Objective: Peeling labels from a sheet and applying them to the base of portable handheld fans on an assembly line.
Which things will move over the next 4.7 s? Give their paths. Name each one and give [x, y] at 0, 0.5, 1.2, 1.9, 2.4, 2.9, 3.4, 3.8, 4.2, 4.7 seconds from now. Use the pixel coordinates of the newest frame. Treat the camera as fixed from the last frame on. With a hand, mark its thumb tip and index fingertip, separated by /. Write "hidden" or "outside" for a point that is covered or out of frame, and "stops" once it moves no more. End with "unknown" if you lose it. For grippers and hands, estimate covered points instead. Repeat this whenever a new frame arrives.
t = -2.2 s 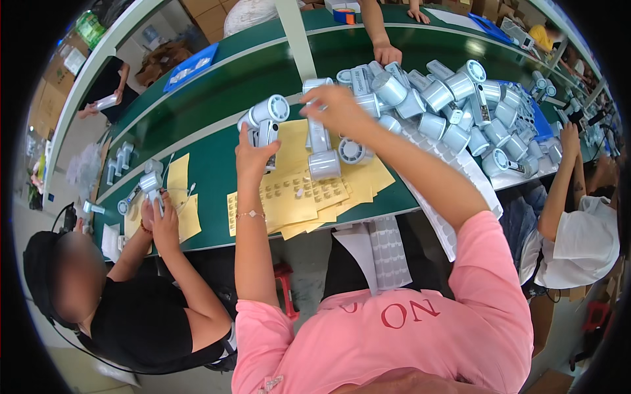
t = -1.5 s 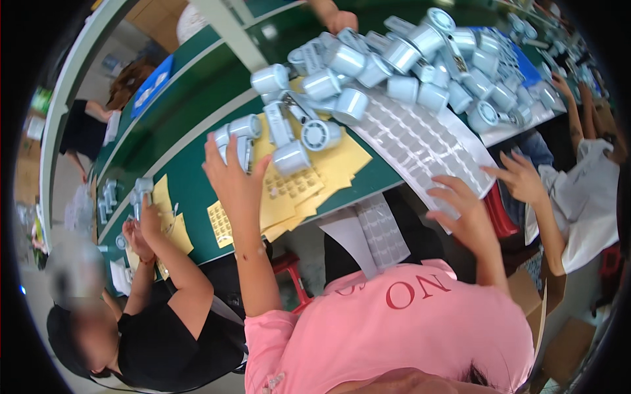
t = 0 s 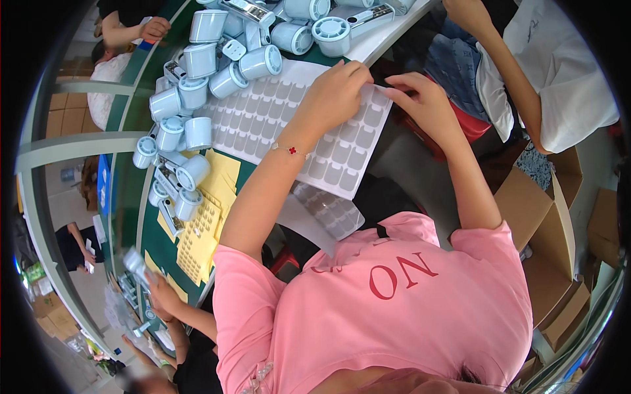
stack of gray label sheets: [301, 123] [297, 128] [297, 129] [305, 134] [298, 138] [298, 139] [292, 149] [289, 148] [276, 143] [258, 139]
gray label sheet with white backing: hidden hidden hidden hidden hidden hidden [376, 116] [359, 122] [341, 122] [331, 108]
left hand: [352, 89]/[365, 81] [365, 93]/[373, 91] [355, 84]/[362, 82] [362, 104]/[367, 99] [370, 114]/[381, 103] [370, 114]/[374, 110] [339, 102]/[344, 101] [297, 98]/[308, 101] [250, 95]/[266, 92] [250, 64]/[254, 58]
right hand: [391, 93]/[391, 86] [400, 100]/[374, 105] [394, 102]/[355, 112] [379, 105]/[359, 108] [389, 109]/[370, 111] [412, 109]/[415, 96] [391, 131]/[382, 120] [394, 135]/[379, 120] [394, 133]/[377, 115] [329, 206]/[323, 138]

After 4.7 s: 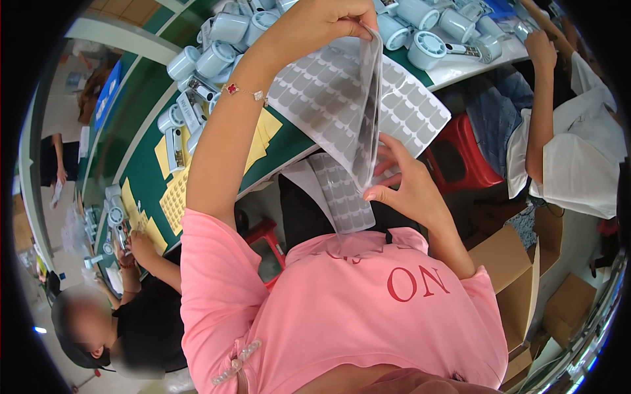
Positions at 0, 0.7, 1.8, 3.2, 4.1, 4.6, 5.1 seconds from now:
stack of gray label sheets: [333, 103] [368, 122] [338, 42] [324, 6] [393, 97] [388, 36] [228, 20]
gray label sheet with white backing: [402, 108] [402, 108] [359, 104] [352, 122] stops
left hand: [356, 32]/[363, 30] [425, 74]/[441, 59] [349, 116]/[337, 96] [270, 73]/[258, 66] [324, 102]/[340, 84] [290, 67]/[306, 45] [218, 31]/[224, 43]
right hand: [364, 196]/[380, 132] [398, 119]/[391, 106] [405, 19]/[387, 30] outside [366, 128]/[354, 86] [348, 116]/[328, 91] [349, 122]/[336, 104]

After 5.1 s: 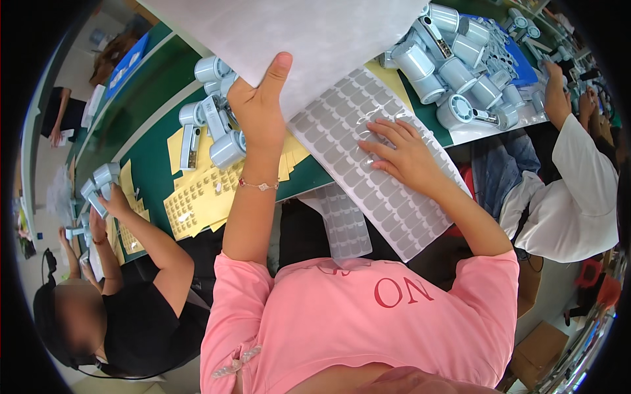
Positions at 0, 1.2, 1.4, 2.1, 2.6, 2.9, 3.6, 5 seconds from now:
stack of gray label sheets: [301, 39] [298, 52] [273, 76] [174, 47] outside outside hidden hidden
gray label sheet with white backing: [380, 163] [380, 163] [380, 163] [380, 163] [380, 163] [380, 163] [392, 157] [399, 146]
white backing sheet: [314, 203] [314, 203] [314, 203] [314, 203] [314, 203] [314, 203] [314, 203] [344, 232]
left hand: [290, 50]/[287, 63] outside outside unknown
right hand: [375, 165]/[367, 145] [331, 132]/[323, 107] [329, 131]/[322, 107] [348, 102]/[345, 98] [354, 107]/[351, 100] [353, 108]/[349, 101] [473, 194]/[487, 186] [386, 210]/[378, 208]

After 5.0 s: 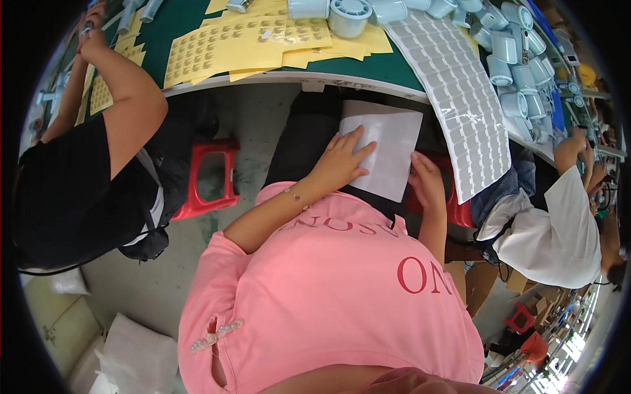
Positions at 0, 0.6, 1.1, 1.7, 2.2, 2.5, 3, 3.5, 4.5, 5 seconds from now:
translucent gray label sheet: hidden [378, 157] [455, 200] [533, 315] [531, 254] [538, 248] [502, 98] [454, 132] [365, 187] [351, 167]
white backing sheet: [382, 150] [314, 138] [295, 142] [310, 131] [299, 105] [360, 137] [368, 141] [376, 146] stops
left hand: [367, 169]/[376, 141] [289, 116]/[289, 125] [228, 118]/[227, 124] [224, 86]/[218, 86] [284, 75]/[287, 74] [387, 159]/[378, 141] [354, 152]/[342, 141] [339, 87]/[361, 85] [257, 175]/[258, 168] [252, 152]/[241, 138]
right hand: [416, 154]/[405, 150] [403, 174]/[401, 165] [536, 291]/[549, 273] [526, 196]/[529, 183] [490, 168]/[489, 160] [543, 153]/[541, 144] [604, 219]/[603, 211] [527, 220]/[528, 215] [457, 219]/[453, 212] [430, 214]/[430, 208]

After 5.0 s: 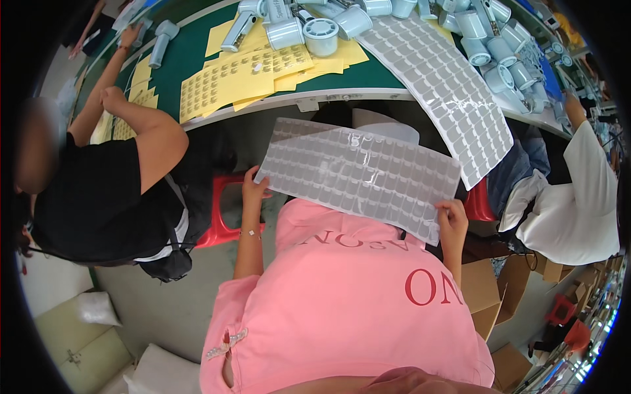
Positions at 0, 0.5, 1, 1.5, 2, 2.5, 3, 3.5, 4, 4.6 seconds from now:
translucent gray label sheet: [360, 177] [348, 179] [440, 178] [441, 119] [436, 103] [433, 107] [431, 103] [433, 103] [435, 107] [435, 107]
light blue handheld fan with logo: [282, 24] [282, 24] [282, 24] [282, 24] [282, 24] [282, 24] [282, 24] [280, 18] outside [294, 83]
left hand: [267, 177]/[257, 165] [249, 179]/[254, 172] [245, 124]/[257, 111] [368, 56]/[375, 48] [388, 72]/[387, 43] [414, 90]/[405, 59] [272, 15]/outside [268, 23]/[278, 6] outside [269, 76]/[320, 71]
right hand: [443, 210]/[441, 203] [438, 198]/[435, 189] [601, 249]/[607, 236] [490, 212]/[491, 204] [510, 155]/[510, 140] [406, 43]/[402, 29] [411, 34]/[409, 23] [409, 35]/[408, 23] [414, 36]/[410, 25] [386, 49]/[383, 44]

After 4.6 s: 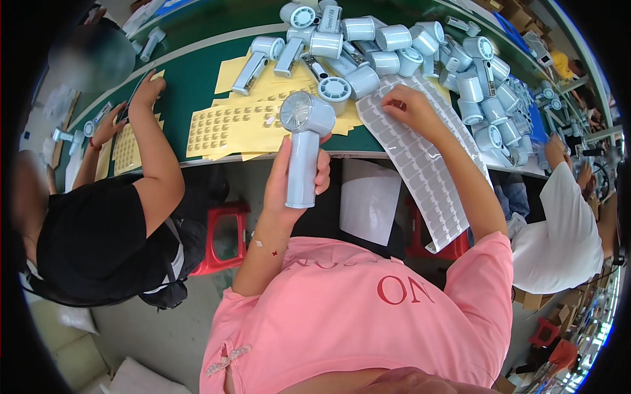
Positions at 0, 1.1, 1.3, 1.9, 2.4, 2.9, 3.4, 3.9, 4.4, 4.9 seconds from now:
light blue handheld fan with logo: [305, 146] [355, 110] [352, 108] [356, 101] [377, 116] [345, 115] [294, 109] [283, 124] [302, 134] [315, 139]
small translucent label: hidden hidden hidden [374, 103] [417, 116] [463, 134] [424, 186] [380, 219] [348, 205] [337, 174]
left hand: [283, 138]/[328, 134] [367, 111]/[362, 108] [364, 109]/[360, 106] [366, 101]/[363, 97] [387, 127]/[377, 118] [364, 130]/[350, 114] [279, 98]/[318, 96] [275, 103]/[304, 101] [285, 116]/[325, 128] [296, 120]/[331, 127]
right hand: [388, 109]/[386, 104] [362, 110]/[369, 104] [365, 112]/[372, 104] [378, 105]/[376, 98] [381, 101]/[374, 99] [468, 141]/[472, 122] [431, 188]/[430, 182] [386, 219]/[389, 214] [354, 212]/[356, 202] [340, 183]/[342, 172]

